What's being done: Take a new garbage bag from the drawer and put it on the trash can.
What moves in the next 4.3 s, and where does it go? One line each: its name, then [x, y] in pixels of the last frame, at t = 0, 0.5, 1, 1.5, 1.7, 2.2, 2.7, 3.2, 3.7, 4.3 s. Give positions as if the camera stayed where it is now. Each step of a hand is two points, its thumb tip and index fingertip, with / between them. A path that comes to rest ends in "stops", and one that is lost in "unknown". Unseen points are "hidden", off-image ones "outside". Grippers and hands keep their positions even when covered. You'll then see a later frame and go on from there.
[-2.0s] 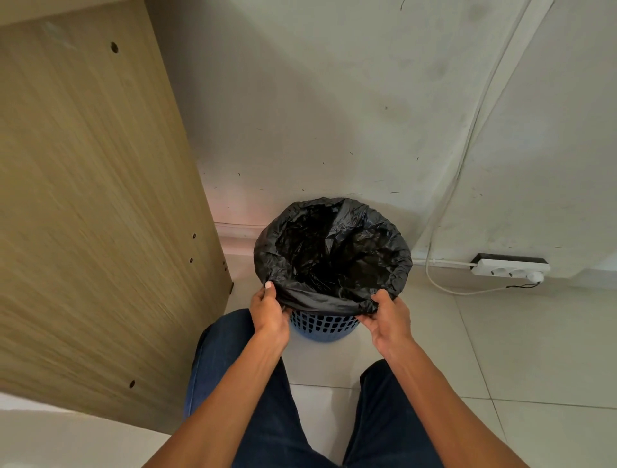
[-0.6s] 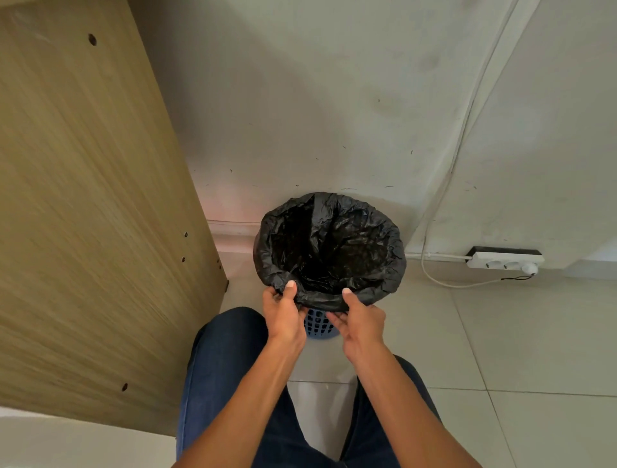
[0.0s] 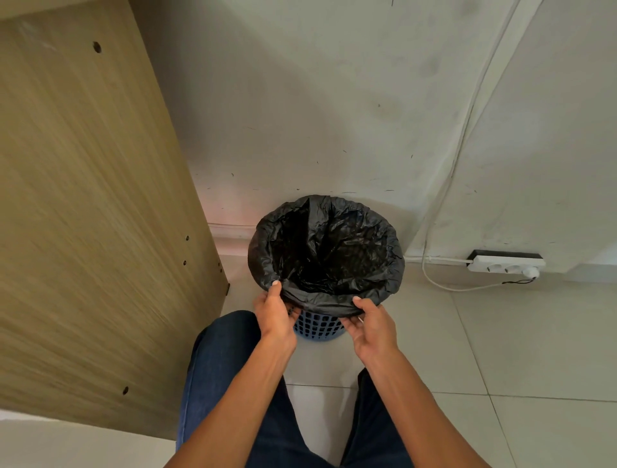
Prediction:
black plastic garbage bag: [327, 255] [328, 260] [327, 264] [327, 264] [329, 264] [328, 265] [332, 268] [336, 271] [331, 281] [330, 282]
left hand: [278, 283]/[280, 284] [266, 287]/[274, 282] [261, 277]/[270, 278] [258, 276]/[264, 270] [255, 273]/[261, 270] [262, 259]/[266, 257] [265, 251]/[270, 252] [290, 225]/[298, 220] [296, 270]/[302, 246] [290, 274]/[294, 250]
right hand: [350, 302]/[353, 295] [372, 302]/[371, 293] [379, 298]/[375, 289] [378, 297]/[375, 288] [379, 297]/[375, 288] [377, 296]/[374, 288] [374, 307]/[370, 300] [391, 260]/[420, 254] [329, 259]/[316, 240] [327, 241]/[321, 233]

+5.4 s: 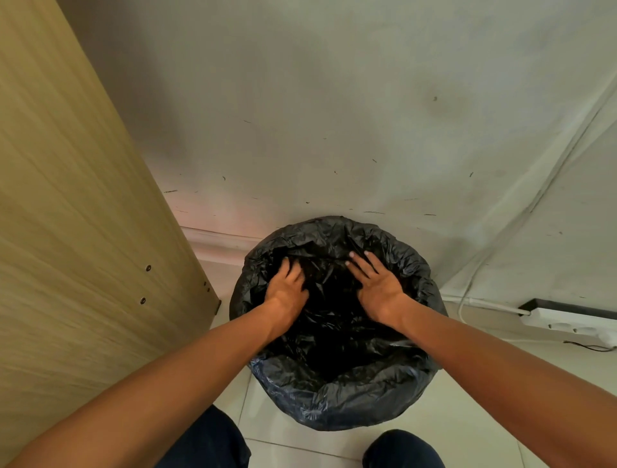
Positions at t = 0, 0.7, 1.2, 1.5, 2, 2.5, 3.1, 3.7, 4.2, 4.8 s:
black plastic garbage bag: [336, 322] [339, 313] [335, 313] [335, 321] [335, 329] [345, 334] [357, 333] [357, 319] [357, 312] [357, 312]
blue plastic mesh trash can: [335, 333] [335, 333] [335, 333] [335, 333] [335, 333] [335, 333] [347, 340] [344, 331] stops
left hand: [292, 307]/[305, 283] [302, 353]/[304, 326] [315, 340]/[313, 329] [330, 330]/[333, 326] [310, 389]/[338, 370] [340, 396]/[354, 365] [322, 379]/[340, 363] [285, 377]/[290, 366] [298, 375]/[309, 358] [302, 372]/[303, 368]
right hand: [363, 299]/[352, 285] [336, 353]/[330, 336] [345, 331]/[337, 329] [359, 320]/[343, 320] [371, 401]/[353, 383] [392, 404]/[393, 367] [422, 402]/[425, 355] [383, 411]/[373, 395] [368, 388]/[359, 380] [382, 390]/[375, 379]

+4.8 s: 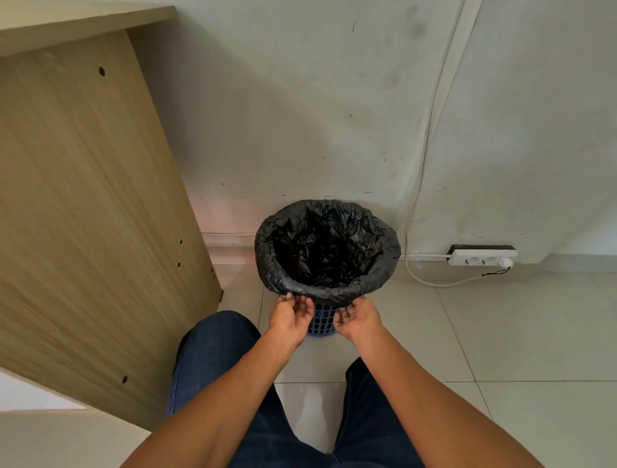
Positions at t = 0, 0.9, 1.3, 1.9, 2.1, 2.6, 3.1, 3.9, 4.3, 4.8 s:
left hand: [296, 299]/[296, 293] [302, 297]/[304, 289] [286, 278]/[299, 285] [298, 281]/[291, 280] [285, 274]/[288, 277] [278, 285]/[279, 278] [274, 265]/[274, 268] [249, 256]/[257, 260] [253, 256]/[258, 256] [252, 252]/[254, 250]
right hand: [351, 301]/[345, 293] [354, 294]/[346, 288] [372, 281]/[357, 286] [356, 281]/[354, 280] [361, 281]/[360, 278] [372, 278]/[369, 272] [374, 276]/[371, 270] [376, 270]/[371, 265] stops

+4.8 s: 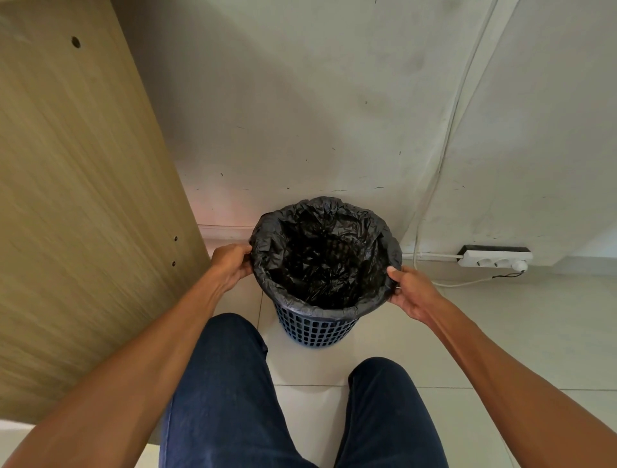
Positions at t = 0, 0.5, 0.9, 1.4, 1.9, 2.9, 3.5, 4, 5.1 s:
black plastic garbage bag: [326, 258] [326, 259] [326, 262] [329, 269] [330, 273] [332, 283] [331, 296] [335, 303] [336, 307]
blue plastic mesh trash can: [322, 289] [322, 290] [322, 291] [325, 297] [327, 298] [330, 298] [331, 304] [335, 309] [336, 308]
left hand: [253, 251]/[256, 249] [258, 249]/[261, 247] [260, 245]/[262, 244] [263, 242]/[269, 244] [266, 243]/[272, 243] [282, 233]/[284, 234] [288, 234]/[291, 240] [309, 227]/[306, 240] [335, 212]/[329, 231]
right hand: [387, 272]/[379, 266] [388, 270]/[379, 265] [390, 270]/[381, 266] [393, 265]/[383, 265] [394, 262]/[385, 264] [401, 267]/[389, 261] [388, 255]/[381, 258] [386, 240]/[379, 253] [363, 225]/[358, 242]

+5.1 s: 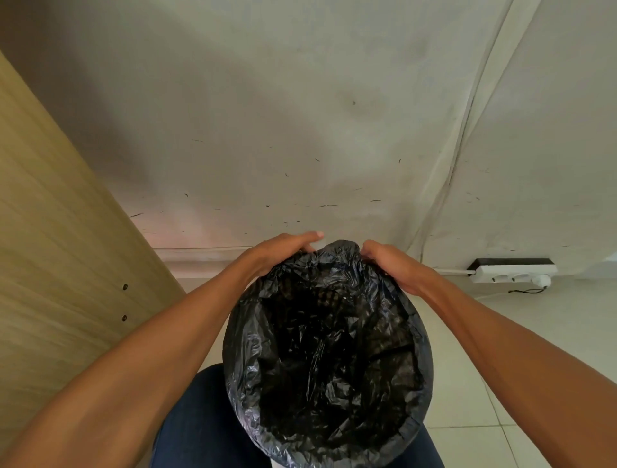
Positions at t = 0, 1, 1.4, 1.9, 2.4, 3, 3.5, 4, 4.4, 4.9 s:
black plastic garbage bag: [328, 355] [329, 364] [329, 366] [327, 369] [327, 368] [326, 365] [324, 364] [326, 363] [324, 353] [328, 325]
blue plastic mesh trash can: [328, 357] [329, 365] [329, 367] [327, 370] [327, 369] [325, 368] [323, 368] [325, 367] [323, 359] [327, 335]
left hand: [322, 238]/[317, 257] [330, 252]/[332, 253] [332, 252]/[330, 260] [329, 254]/[316, 264] [317, 246]/[318, 259] [258, 283]/[266, 290] [241, 297]/[253, 308] [225, 295]/[242, 305] [240, 299]/[241, 299] [259, 265]/[250, 268]
right hand: [357, 252]/[352, 271] [335, 252]/[339, 260] [336, 253]/[339, 262] [332, 256]/[337, 271] [331, 247]/[341, 270] [331, 253]/[356, 269] [341, 257]/[365, 271] [339, 257]/[348, 262] [335, 252]/[346, 263] [366, 250]/[369, 256]

